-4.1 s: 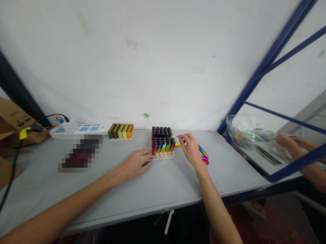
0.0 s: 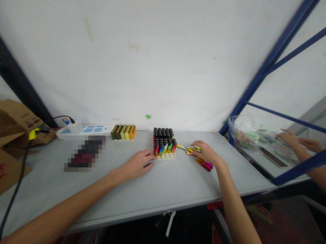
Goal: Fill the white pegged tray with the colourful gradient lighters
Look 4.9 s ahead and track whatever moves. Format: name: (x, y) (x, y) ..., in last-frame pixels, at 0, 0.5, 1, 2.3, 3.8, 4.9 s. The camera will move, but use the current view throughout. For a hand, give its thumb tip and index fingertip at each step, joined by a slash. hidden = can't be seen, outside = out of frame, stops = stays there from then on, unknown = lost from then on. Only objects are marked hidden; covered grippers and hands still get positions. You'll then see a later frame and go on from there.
gold gradient lighter: (194, 149) (193, 143) (184, 143) (169, 150) (165, 151) (165, 151)
silver-gold gradient lighter: (181, 147) (181, 147) (181, 147) hidden (186, 143) (171, 149)
right hand: (191, 151)/(190, 147) (189, 145)/(189, 147) (184, 146)/(179, 139) (170, 150)/(168, 146) (189, 142)/(188, 137) (175, 149)/(171, 142)

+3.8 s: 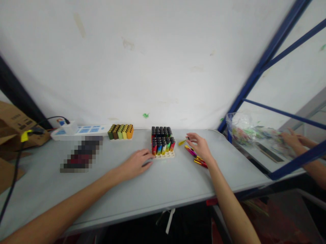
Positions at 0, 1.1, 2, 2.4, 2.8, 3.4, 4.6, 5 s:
silver-gold gradient lighter: (184, 142) (169, 148) stops
green-gold gradient lighter: (196, 146) (196, 146) (196, 146) (196, 146) (196, 147) (197, 147) (173, 148) (173, 149)
right hand: (187, 141)/(187, 136) (173, 147)/(169, 141) (171, 149)/(169, 146) (172, 148)/(169, 146) (189, 143)/(188, 141) (195, 147)/(196, 143) (174, 145)/(171, 142) (175, 146)/(172, 145)

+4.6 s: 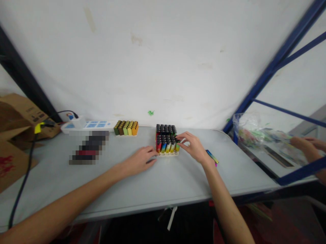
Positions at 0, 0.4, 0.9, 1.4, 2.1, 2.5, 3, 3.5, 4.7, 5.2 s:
pink-gold gradient lighter: (195, 151) (195, 151) (195, 151) (195, 151) (193, 143) (182, 142) (166, 145) (161, 147) stops
right hand: (179, 143)/(176, 140) (180, 144)/(177, 143) (181, 145)/(177, 144) (199, 147)/(199, 145) (191, 144)/(189, 141) (182, 142)/(184, 137) (169, 147)/(167, 143) (161, 147)/(168, 148) (178, 140)/(185, 148) (208, 152)/(207, 150)

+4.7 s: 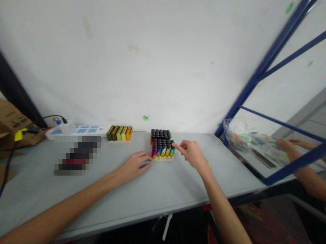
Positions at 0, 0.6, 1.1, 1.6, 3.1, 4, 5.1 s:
blue-gold gradient lighter: hidden (204, 155) (183, 149) (165, 150) (159, 153) stops
red-gold gradient lighter: (201, 168) (201, 168) (201, 168) (201, 168) (201, 167) (189, 146) (168, 150)
right hand: (173, 145)/(180, 152) (202, 156)/(201, 154) (183, 147)/(186, 144) (165, 151)/(166, 147) (200, 167)/(199, 160) (188, 147)/(182, 145) (167, 154)/(168, 152)

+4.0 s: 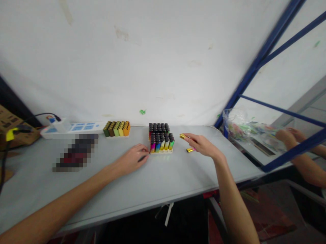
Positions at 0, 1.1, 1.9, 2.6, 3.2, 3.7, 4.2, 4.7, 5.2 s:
red-gold gradient lighter: (187, 139) (166, 144) (163, 146) stops
magenta-gold gradient lighter: (193, 150) (193, 150) (193, 150) (193, 150) (192, 148) (189, 139) (181, 144) (169, 146) (163, 147)
right hand: (186, 139)/(180, 138) (165, 147)/(166, 145) (163, 147)/(163, 144) (165, 145)/(163, 141) (191, 152)/(190, 150) (186, 139)/(186, 139) (180, 146)/(181, 144) (172, 146)/(171, 144) (168, 146)/(167, 143)

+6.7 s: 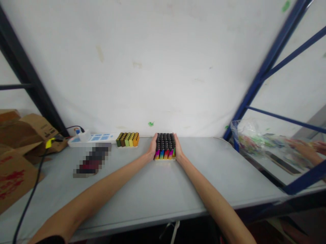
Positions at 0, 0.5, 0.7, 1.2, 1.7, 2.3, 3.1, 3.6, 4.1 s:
left hand: (159, 133)/(166, 141) (158, 135)/(160, 136) (158, 136)/(159, 134) (158, 137)/(160, 135) (158, 137)/(160, 135) (157, 136)/(160, 135) (166, 135)/(166, 130) (161, 135)/(164, 133) (163, 137)/(163, 135)

